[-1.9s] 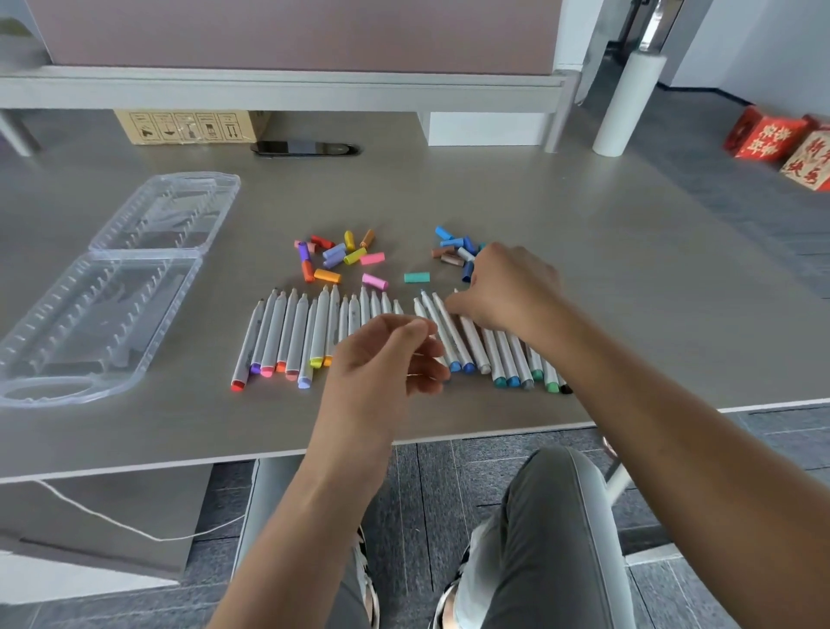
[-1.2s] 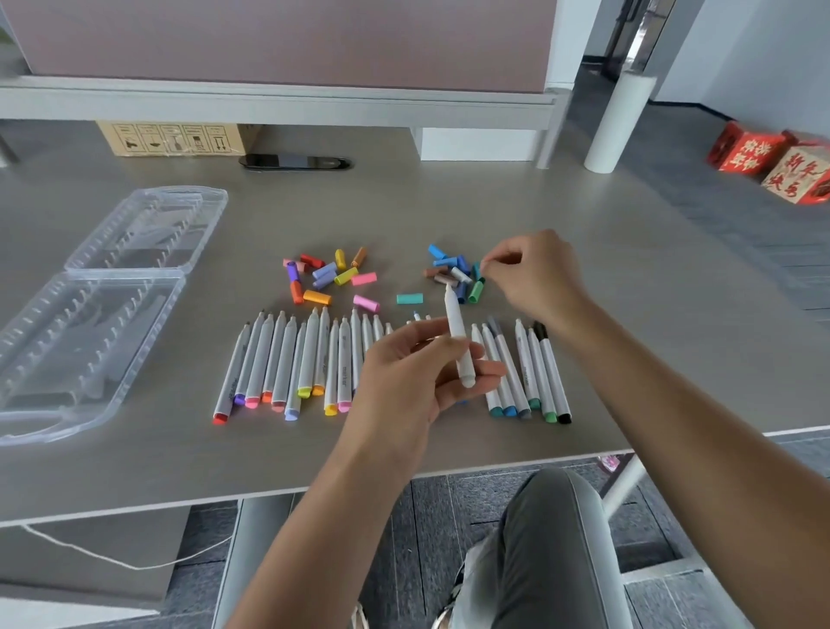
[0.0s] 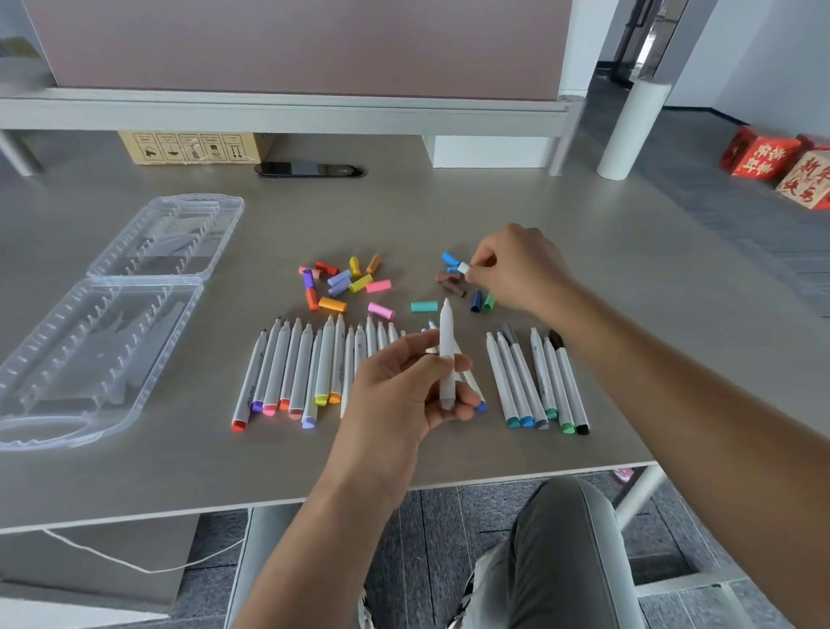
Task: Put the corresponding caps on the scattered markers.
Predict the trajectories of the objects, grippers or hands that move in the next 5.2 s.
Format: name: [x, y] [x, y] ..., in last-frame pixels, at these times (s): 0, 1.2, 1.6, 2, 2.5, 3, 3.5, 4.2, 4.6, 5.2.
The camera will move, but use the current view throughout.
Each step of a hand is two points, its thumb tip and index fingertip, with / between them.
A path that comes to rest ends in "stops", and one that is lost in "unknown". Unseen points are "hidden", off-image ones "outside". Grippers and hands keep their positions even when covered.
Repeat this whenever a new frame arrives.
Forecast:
light gray marker: [446, 353] [500, 347] [520, 342] [496, 389] [492, 397] stops
light gray cap: [463, 268] [505, 302] [516, 294] hidden hidden hidden hidden hidden [479, 331] [479, 331]
dark brown marker: hidden hidden hidden [397, 357] [397, 357] [397, 357] [396, 378] [425, 336] [437, 332] [419, 355]
left hand: [446, 364]/[452, 338] [491, 370]/[504, 355] [498, 358]/[522, 368] [409, 391]/[434, 393] [408, 391]/[435, 395] [382, 397]/[407, 399] [354, 406]/[380, 413] [391, 358]/[385, 356] [448, 346]/[449, 323] [423, 359]/[436, 329]
right hand: [473, 271]/[478, 276] [513, 298]/[502, 295] [520, 289]/[505, 290] [473, 319]/[474, 323] [454, 327]/[462, 333] [459, 327]/[465, 338] [394, 342]/[408, 351] [425, 316]/[448, 338] [477, 285]/[475, 297] [446, 268]/[448, 268]

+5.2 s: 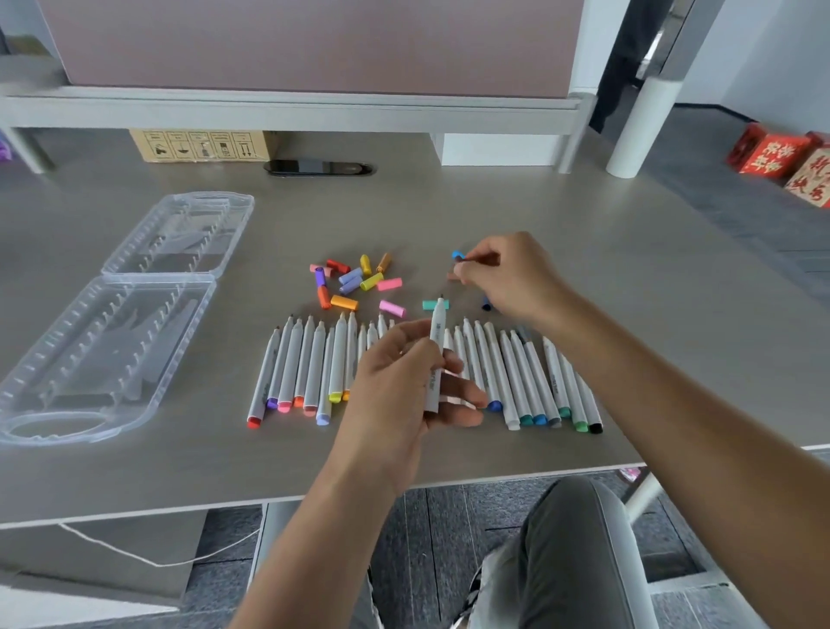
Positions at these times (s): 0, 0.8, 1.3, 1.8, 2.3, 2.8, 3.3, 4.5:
dark brown marker: [436, 354] [463, 374] [472, 390] [439, 367] [387, 401] [425, 392] hidden [477, 408]
dark brown cap: [469, 297] [480, 315] [482, 334] [449, 318] [398, 315] [428, 324] hidden hidden
light brown marker: [440, 418] [440, 418] [440, 418] [440, 418] [440, 418] [466, 402] [554, 376] [465, 316]
light brown cap: [459, 277] [459, 277] [459, 277] [459, 277] [459, 277] [459, 277] [459, 277] [465, 260]
left hand: [438, 358]/[450, 328] [459, 383]/[477, 346] [462, 393]/[486, 366] [429, 363]/[449, 350] [391, 365]/[412, 363] [425, 342]/[421, 328] [468, 328]/[454, 335] [457, 331]/[468, 317]
right hand: [458, 267]/[460, 267] [492, 309]/[478, 314] [492, 323]/[478, 313] [454, 301]/[457, 304] [436, 340]/[462, 350] [467, 315]/[503, 332] [513, 309]/[534, 334] [468, 251]/[458, 250]

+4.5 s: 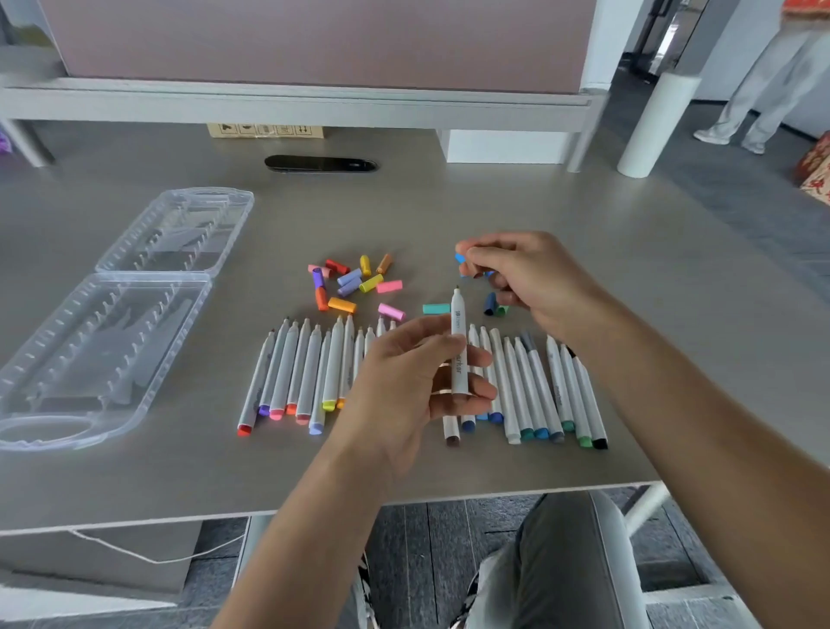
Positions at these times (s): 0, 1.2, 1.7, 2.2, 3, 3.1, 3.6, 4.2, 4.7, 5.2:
light brown marker: [459, 342] [562, 408] [549, 399] [503, 399] [501, 358] [503, 359] [601, 375] [606, 403] [607, 413] [607, 413]
light brown cap: [468, 263] [567, 321] [571, 316] [518, 318] [512, 294] [514, 295] [600, 318] [584, 347] [577, 350] [577, 350]
teal marker: [517, 390] [517, 390] [517, 390] [517, 390] [517, 390] [517, 390] [517, 390] [517, 390] [517, 390] [522, 371]
left hand: [457, 340]/[469, 326] [561, 398]/[576, 383] [548, 387]/[566, 375] [506, 388]/[521, 374] [504, 352]/[528, 348] [508, 353]/[528, 346] [508, 356]/[505, 366] [506, 364]/[502, 377] [510, 354]/[495, 367] [523, 366]/[518, 373]
right hand: [471, 254]/[461, 252] [580, 309]/[570, 304] [592, 304]/[585, 298] [538, 307]/[528, 303] [530, 291]/[521, 281] [536, 294]/[528, 282] [606, 314]/[603, 321] [587, 325]/[599, 347] stops

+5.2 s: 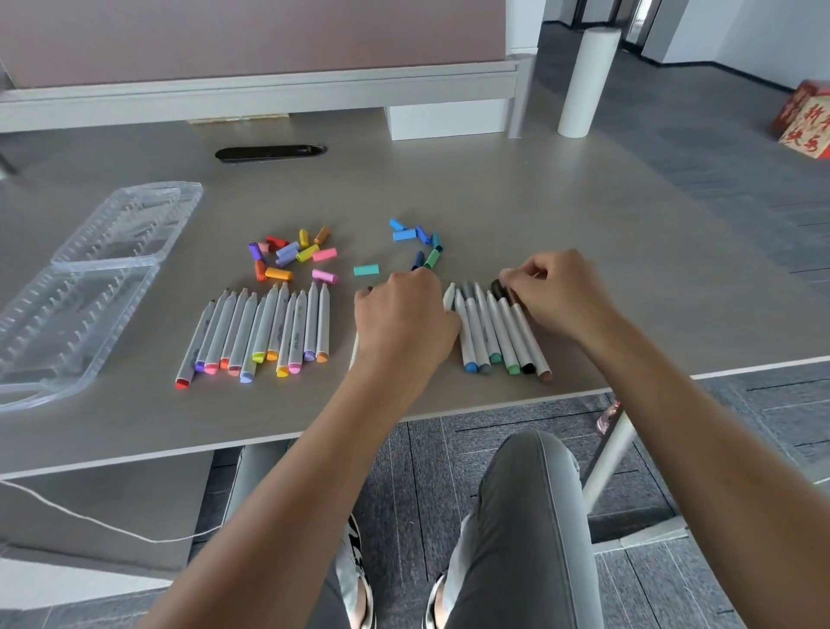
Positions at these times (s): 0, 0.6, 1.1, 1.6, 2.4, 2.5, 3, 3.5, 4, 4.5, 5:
teal marker: [434, 311] [423, 280] [409, 282] [409, 294] [430, 313] [433, 314] [441, 337] [433, 344] stops
dark teal cap: [436, 243] [436, 243] [437, 237] [438, 231] [439, 259] [439, 260] [437, 280] [435, 297] stops
navy blue marker: hidden hidden hidden hidden hidden hidden hidden hidden [358, 334] [362, 337] [365, 288]
left hand: [437, 309]/[426, 313] [414, 274]/[424, 289] [394, 271]/[410, 277] [402, 279]/[416, 279] [431, 297]/[437, 288] [432, 300]/[438, 289] [366, 295]/[385, 308] [323, 310]/[349, 322] [314, 311]/[327, 314] [291, 324]/[303, 327] [389, 296]/[365, 277]
right hand: [501, 268]/[515, 290] [492, 261]/[498, 274] [431, 236]/[437, 238] [432, 216]/[431, 218] [436, 243]/[439, 242] [437, 245]/[438, 243] [417, 277]/[437, 276] [407, 275]/[421, 278] [411, 285]/[418, 288] [374, 291]/[396, 285] [389, 257]/[407, 282]

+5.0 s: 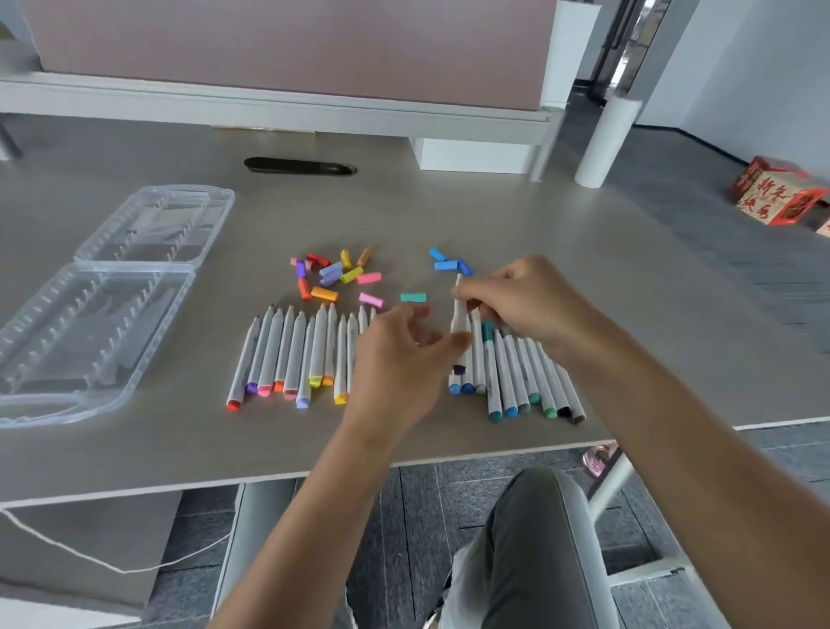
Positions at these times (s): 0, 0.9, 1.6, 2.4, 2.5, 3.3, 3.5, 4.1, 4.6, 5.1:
navy blue marker: [459, 324] [443, 298] [454, 317] [477, 363] [470, 366] [446, 360] [442, 362] [444, 376] stops
navy blue cap: hidden [464, 293] [468, 261] [484, 304] [481, 305] [449, 314] [441, 323] [449, 324] stops
left hand: [463, 331]/[430, 308] [442, 318]/[443, 296] [451, 334]/[464, 314] [468, 357]/[479, 335] [463, 356]/[473, 335] [406, 320]/[436, 348] [414, 330]/[443, 358] [414, 323]/[441, 344] [434, 327]/[462, 346] [414, 324]/[440, 344]
right hand: [458, 291]/[472, 317] [456, 292]/[469, 279] [467, 257]/[467, 251] [482, 290]/[475, 287] [478, 290]/[471, 287] [441, 295]/[448, 303] [429, 303]/[440, 313] [486, 306]/[489, 317] [478, 325]/[484, 328] [460, 316]/[484, 310]

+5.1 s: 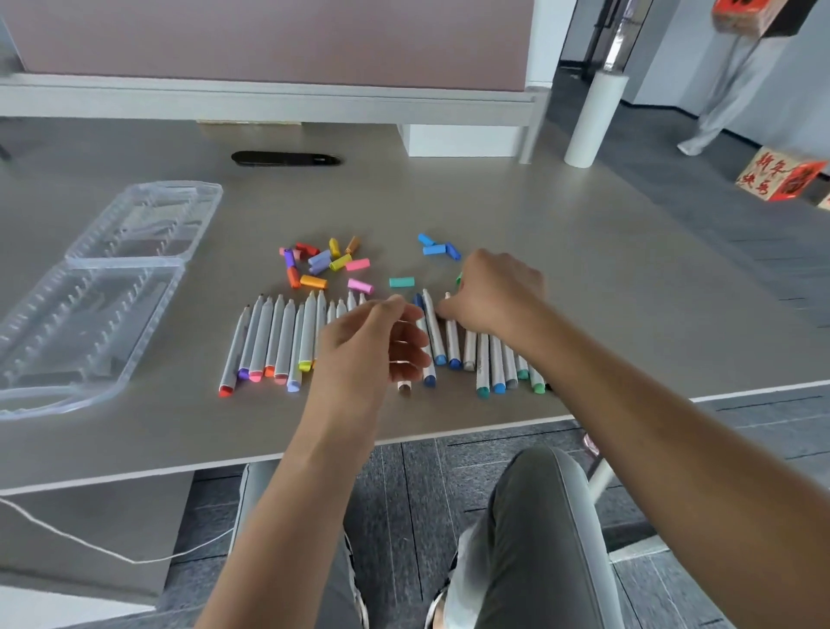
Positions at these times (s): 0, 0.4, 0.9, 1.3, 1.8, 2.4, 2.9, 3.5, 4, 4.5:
royal blue marker: [451, 333] [459, 302] [443, 287] [434, 280] [440, 288] [451, 314] [467, 302] [457, 342] stops
royal blue cap: [453, 252] [453, 252] [453, 252] [448, 247] [463, 250] [461, 266] [475, 257] [457, 300] stops
left hand: [397, 304]/[423, 323] [420, 299]/[417, 300] [444, 295]/[443, 273] [434, 292]/[437, 265] [432, 306]/[450, 279] [452, 319]/[473, 312] [446, 299]/[466, 303] [396, 305]/[421, 320] [446, 309]/[469, 325] [398, 317]/[425, 329]
right hand: [447, 298]/[471, 291] [454, 274]/[486, 285] [468, 235]/[472, 244] [449, 247]/[452, 250] [474, 245]/[456, 245] [470, 258]/[458, 255] [477, 248]/[474, 250] [443, 285]/[460, 294] [480, 316]/[500, 320] [489, 308]/[503, 316]

